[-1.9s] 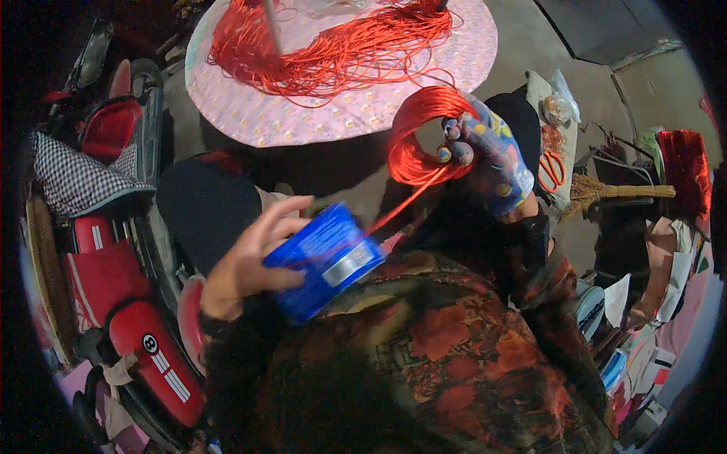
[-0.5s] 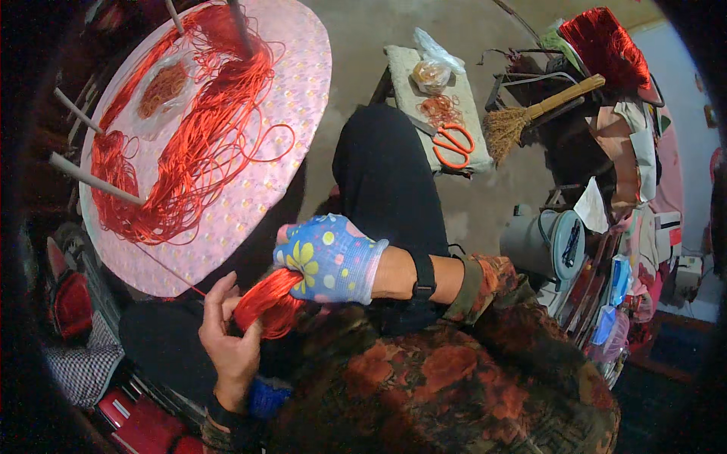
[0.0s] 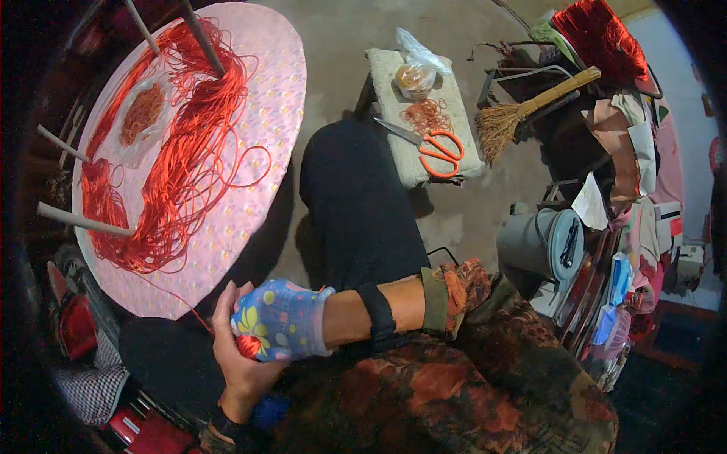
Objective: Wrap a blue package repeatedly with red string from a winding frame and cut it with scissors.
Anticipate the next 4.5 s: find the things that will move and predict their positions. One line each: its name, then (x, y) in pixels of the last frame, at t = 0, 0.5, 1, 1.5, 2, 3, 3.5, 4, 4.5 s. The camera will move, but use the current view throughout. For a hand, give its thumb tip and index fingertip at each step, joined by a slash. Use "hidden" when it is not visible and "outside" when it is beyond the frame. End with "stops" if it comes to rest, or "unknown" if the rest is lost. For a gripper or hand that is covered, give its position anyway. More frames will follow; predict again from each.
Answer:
left hand: (296, 342)/(229, 284) (287, 344)/(281, 325) (279, 333)/(273, 332) (291, 342)/(280, 340) (284, 335)/(273, 334) (282, 330)/(269, 332) (282, 332)/(269, 330) (281, 330)/(266, 327) (279, 329)/(264, 326)
right hand: (263, 347)/(252, 329) (269, 344)/(255, 320) (350, 198)/(340, 175) (442, 112)/(448, 110) (441, 118)/(446, 109) (436, 107)/(440, 105) (456, 99)/(457, 103) (468, 93)/(463, 94) (454, 91)/(454, 85)

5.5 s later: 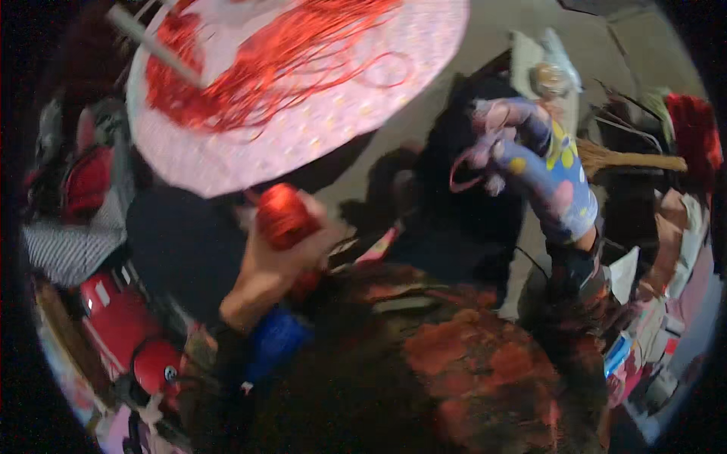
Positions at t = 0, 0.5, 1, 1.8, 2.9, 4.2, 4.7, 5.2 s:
coiled red string bundle: (289, 227) (257, 248) (256, 260) (276, 248) (253, 246) (252, 247) (267, 245) (268, 242)
rubber band: (463, 173) (313, 236) (288, 268) hidden (301, 237) (285, 236) (304, 234) (265, 216)
left hand: (332, 234)/(318, 222) (289, 243)/(289, 242) (285, 254)/(291, 255) (297, 250)/(299, 240) (272, 236)/(270, 243) (260, 233)/(268, 241) (287, 252)/(289, 249) (282, 244)/(293, 224)
right hand: (502, 147)/(485, 120) (334, 229)/(324, 205) (297, 271)/(286, 271) (306, 267)/(297, 226) (337, 238)/(334, 227) (314, 242)/(310, 230) (299, 197)/(305, 195) (313, 244)/(272, 205)

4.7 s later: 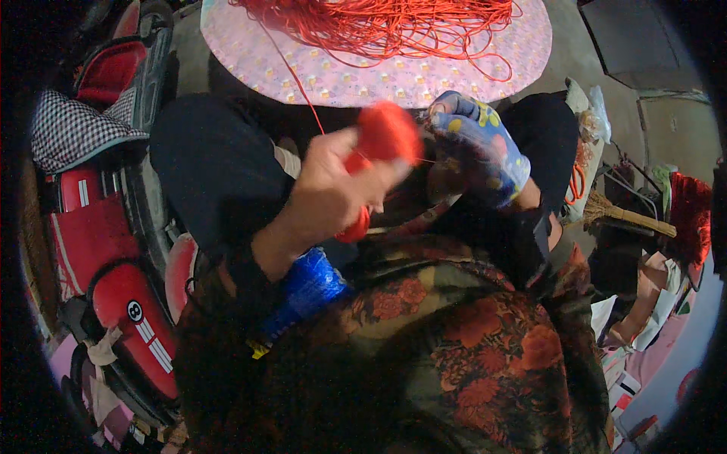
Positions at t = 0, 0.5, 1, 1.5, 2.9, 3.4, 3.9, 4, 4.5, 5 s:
coiled red string bundle: (377, 159) (368, 160) (360, 219) (368, 175) (256, 168) (247, 168) (265, 179) (272, 181) (290, 186) (289, 180)
orange-handled scissors: (576, 182) (576, 182) (576, 182) hidden (454, 186) (368, 179) (399, 170) (408, 175) (529, 124) (573, 172)
rubber band: (423, 160) (378, 132) hidden hidden hidden hidden hidden hidden hidden hidden
left hand: (405, 170)/(398, 171) (393, 163)/(399, 152) (417, 217)/(419, 167) (400, 184)/(399, 162) (235, 149)/(251, 151) (226, 151)/(242, 152) (295, 155)/(297, 108) (328, 172)/(312, 135) (339, 172)/(321, 177) (338, 155)/(325, 167)
right hand: (432, 124)/(428, 128) (420, 175)/(413, 118) (389, 210)/(376, 133) (575, 147)/(584, 138) (467, 198)/(445, 185) (409, 236)/(365, 188) (424, 199)/(380, 202) (442, 206)/(390, 209) (577, 151)/(503, 179) (571, 178)/(580, 175)

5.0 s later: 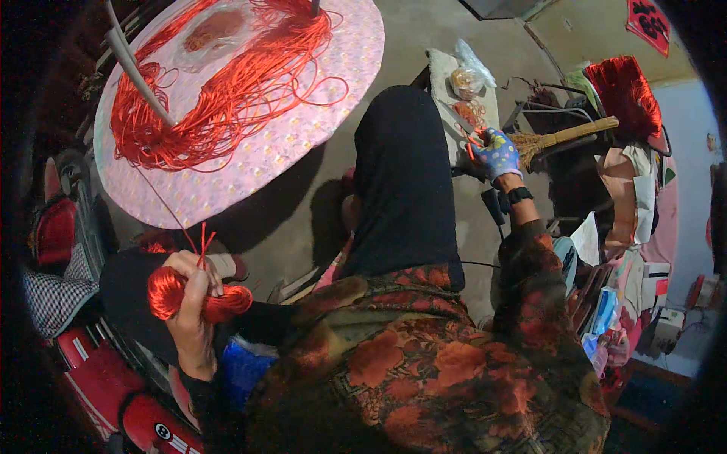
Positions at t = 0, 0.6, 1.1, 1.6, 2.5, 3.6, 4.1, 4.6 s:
blue plastic package: (245, 368) (245, 368) (245, 368) (245, 368) (248, 371) (265, 367) (258, 337) (140, 303)
coiled red string bundle: (193, 296) (222, 315) (100, 326) (133, 329) (133, 329) hidden hidden hidden
large loose red string skein: (227, 96) (227, 96) (235, 101) (238, 100) (248, 92) (250, 93) (235, 107) (221, 107)
left hand: (202, 271)/(200, 282) (234, 327)/(223, 329) (72, 319)/(75, 303) (171, 381)/(128, 322) (252, 396)/(223, 380) (236, 397)/(231, 339) (242, 351)/(232, 326) (134, 349)/(136, 302)
right hand: (475, 143)/(484, 134) (235, 245)/(179, 244) (270, 268)/(256, 261) (222, 351)/(197, 339) (271, 343)/(234, 345) (245, 296)/(248, 288) (242, 316)/(240, 299) (267, 284)/(267, 276)

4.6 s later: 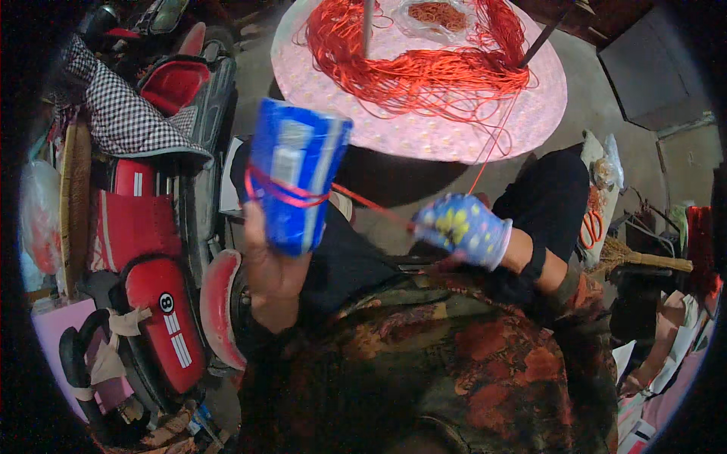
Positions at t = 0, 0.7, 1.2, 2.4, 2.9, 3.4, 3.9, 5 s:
blue plastic package: (295, 176) (360, 195) (340, 175) (382, 199) (354, 179) (359, 182) (356, 246) (369, 221)
large loose red string skein: (415, 77) (433, 58) (460, 72) (429, 81) (436, 94) (426, 89) (422, 89) (450, 110)
left hand: (256, 209)/(281, 175) (341, 211)/(329, 189) (294, 191)/(328, 167) (372, 210)/(363, 190) (333, 190)/(332, 171) (316, 189)/(335, 165) (325, 200)/(337, 190) (318, 199)/(347, 188)
right hand: (422, 235)/(423, 230) (431, 259)/(432, 251) (428, 224)/(434, 219) (435, 250)/(438, 240) (438, 238)/(429, 232) (433, 238)/(432, 230) (442, 216)/(438, 217) (438, 223)/(436, 221)

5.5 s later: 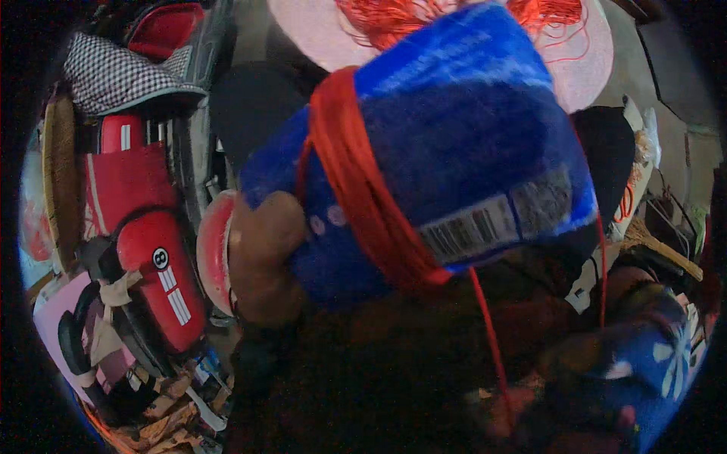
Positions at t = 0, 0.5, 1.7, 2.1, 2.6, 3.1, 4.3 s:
blue plastic package: (420, 159) (422, 216) (384, 143) (420, 229) (420, 209) (356, 110) (389, 201)
large loose red string skein: (398, 17) (438, 3) (485, 10) (492, 15) (488, 17) (479, 16) outside
left hand: (303, 227)/(329, 168) (382, 221)/(390, 185) (332, 163)/(344, 119) (368, 222)/(384, 165) (380, 230)/(387, 175) (287, 121)/(327, 106) (337, 162)/(357, 131)
right hand: (527, 264)/(514, 229) (475, 171)/(456, 152) (463, 188)/(456, 177) (451, 152)/(444, 151) (462, 150)/(460, 130) (456, 197)/(459, 186) (467, 121)/(462, 119)

